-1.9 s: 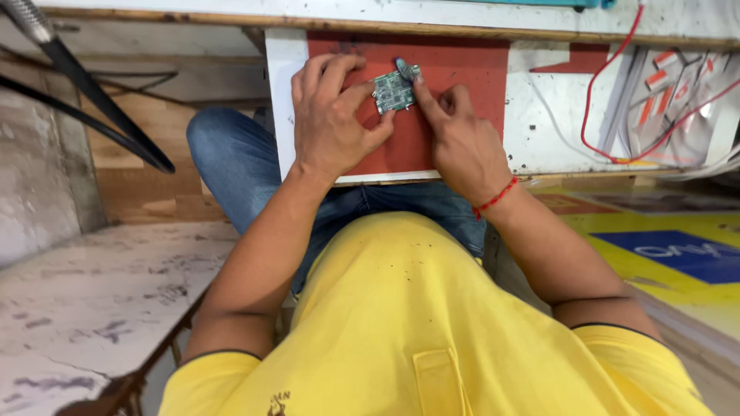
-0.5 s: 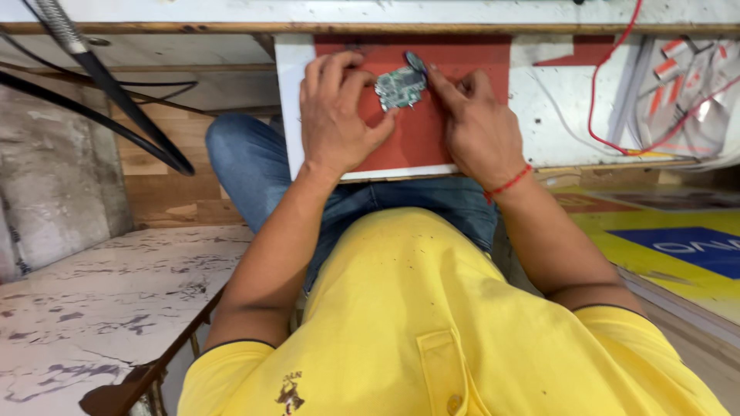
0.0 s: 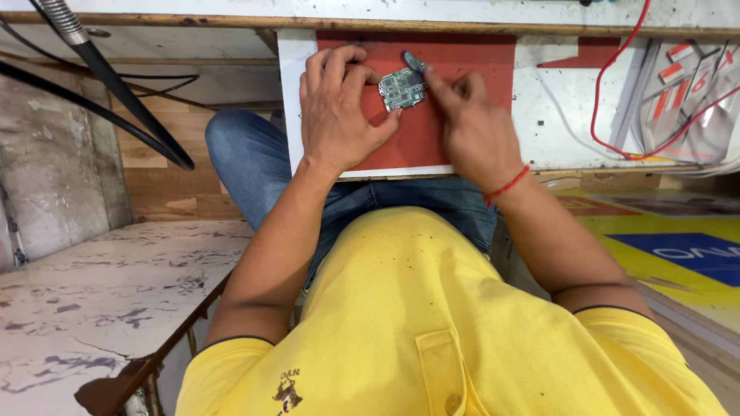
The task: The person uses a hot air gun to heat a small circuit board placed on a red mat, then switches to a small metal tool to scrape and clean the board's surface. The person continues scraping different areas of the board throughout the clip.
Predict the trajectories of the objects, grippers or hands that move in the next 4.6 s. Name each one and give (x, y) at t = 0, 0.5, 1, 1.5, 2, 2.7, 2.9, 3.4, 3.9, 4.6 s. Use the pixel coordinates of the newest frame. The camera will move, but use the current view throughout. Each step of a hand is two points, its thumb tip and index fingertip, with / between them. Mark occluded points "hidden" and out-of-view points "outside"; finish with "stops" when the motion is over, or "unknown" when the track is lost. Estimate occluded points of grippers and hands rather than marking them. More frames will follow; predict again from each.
small blue cleaning brush: (415, 64) (416, 67) (411, 81) (408, 81) (402, 97) (395, 96) (406, 86) (395, 104) (394, 102) (402, 99)
right hand: (451, 113)/(428, 72) (455, 112)/(432, 74) (452, 119)/(422, 84) (452, 120)/(419, 82) (451, 138)/(417, 98) (446, 133)/(411, 100) (455, 130)/(419, 91) (446, 132)/(408, 98) (445, 130)/(408, 99) (451, 136)/(416, 102)

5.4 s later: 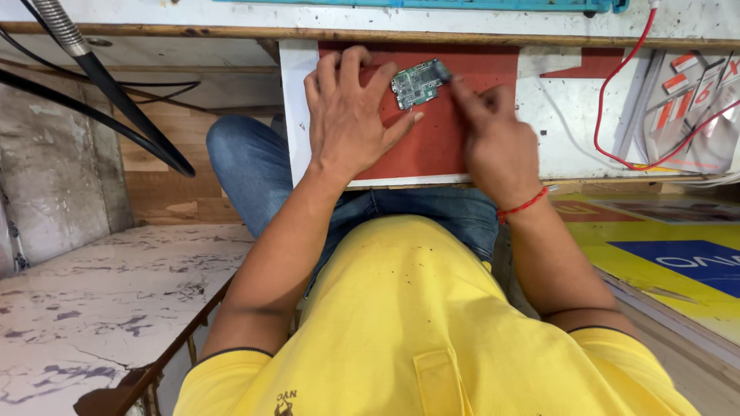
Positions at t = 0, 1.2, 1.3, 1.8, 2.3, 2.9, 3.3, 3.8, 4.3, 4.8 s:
small green circuit board: (416, 83) (407, 102) (411, 101) (406, 101) (402, 98) (399, 101) (400, 101) (402, 99) stops
small blue cleaning brush: (443, 73) (423, 80) (406, 101) (421, 78) (432, 77) (403, 83) (399, 100) (387, 117) (398, 100) (389, 102)
left hand: (412, 119)/(391, 75) (406, 127)/(383, 98) (407, 125)/(384, 96) (405, 125)/(381, 99) (400, 129)/(385, 95) (398, 129)/(384, 102) (398, 125)/(385, 95) (393, 132)/(377, 97) (393, 128)/(373, 102) (391, 125)/(372, 90)
right hand: (477, 123)/(455, 81) (460, 126)/(436, 87) (452, 135)/(424, 101) (458, 120)/(434, 86) (465, 119)/(448, 86) (447, 128)/(420, 93) (448, 138)/(419, 104) (441, 144)/(405, 116) (447, 131)/(413, 101) (439, 133)/(401, 104)

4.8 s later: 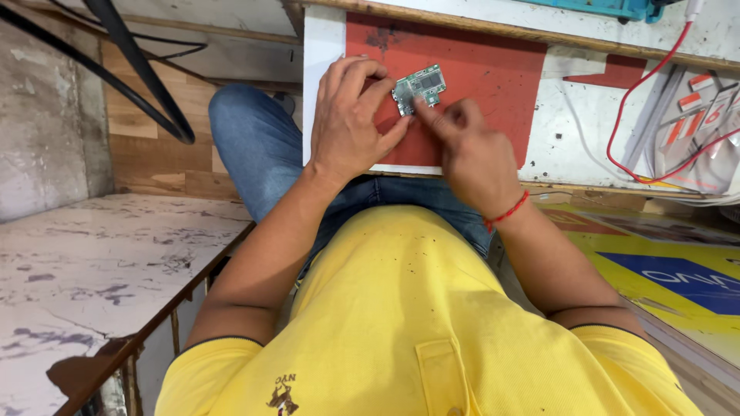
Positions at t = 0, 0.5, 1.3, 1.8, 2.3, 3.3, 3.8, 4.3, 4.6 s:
small blue cleaning brush: (407, 96) (412, 99) (426, 76) (437, 70) (431, 62) (430, 71) (437, 70) (440, 61) (433, 72)
right hand: (453, 134)/(419, 100) (454, 133)/(423, 99) (459, 125)/(434, 88) (464, 118)/(448, 83) (460, 112)/(439, 76) (466, 120)/(444, 82) (463, 117)/(448, 84) (467, 109)/(451, 75) (466, 118)/(446, 80)

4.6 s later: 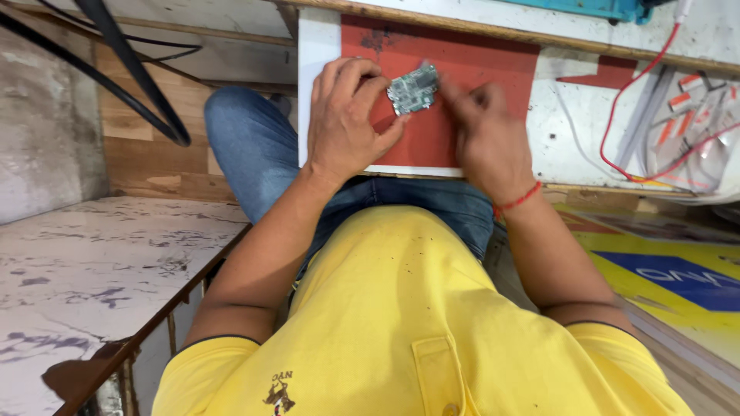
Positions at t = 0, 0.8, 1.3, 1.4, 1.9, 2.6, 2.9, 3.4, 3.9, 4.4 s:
small blue cleaning brush: (430, 73) (422, 78) (418, 77) (405, 98) (406, 94) (426, 82) (404, 107) stops
right hand: (465, 118)/(443, 80) (461, 121)/(437, 84) (457, 120)/(433, 84) (447, 130)/(420, 100) (450, 132)/(421, 97) (460, 129)/(433, 95) (445, 140)/(419, 108) (450, 138)/(420, 103) stops

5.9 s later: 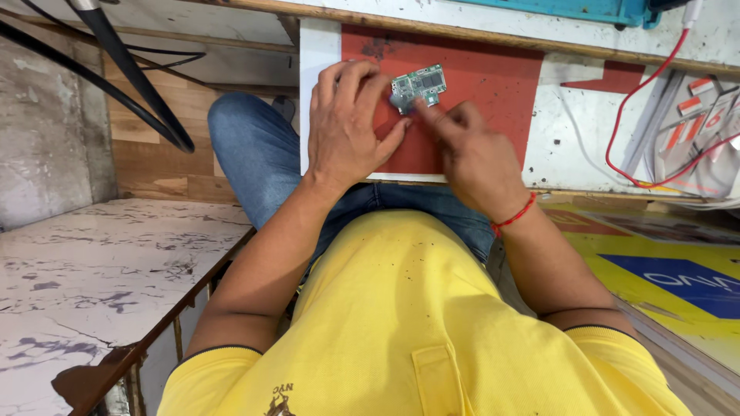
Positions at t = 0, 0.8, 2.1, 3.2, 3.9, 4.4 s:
small blue cleaning brush: (404, 102) (428, 75) (436, 93) (415, 78) (429, 67) (430, 69)
left hand: (405, 125)/(390, 76) (405, 123)/(385, 88) stops
right hand: (450, 144)/(418, 101) (469, 124)/(444, 85) (471, 135)/(447, 90) (457, 120)/(431, 84) (460, 113)/(440, 78) (463, 118)/(440, 82)

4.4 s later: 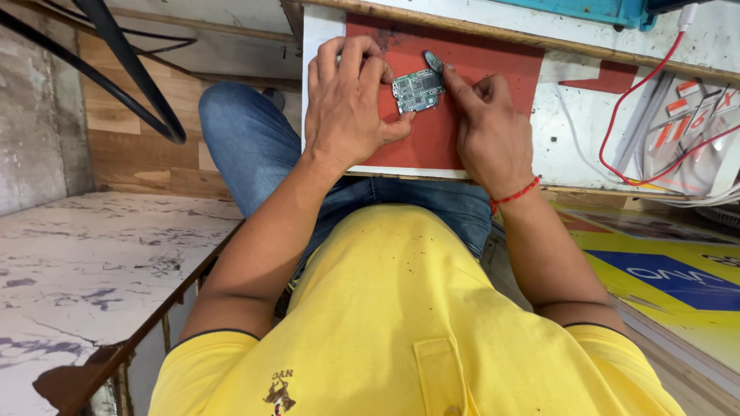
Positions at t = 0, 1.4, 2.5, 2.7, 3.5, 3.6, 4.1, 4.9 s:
small blue cleaning brush: (435, 62) (451, 71) (426, 86) (415, 90) (425, 69) (416, 81) (421, 85) (409, 95)
right hand: (467, 113)/(445, 75) (471, 122)/(459, 79) (459, 120)/(440, 90) (459, 135)/(430, 95) (461, 116)/(439, 81) (456, 123)/(428, 83) (459, 128)/(430, 87) (447, 132)/(420, 98)

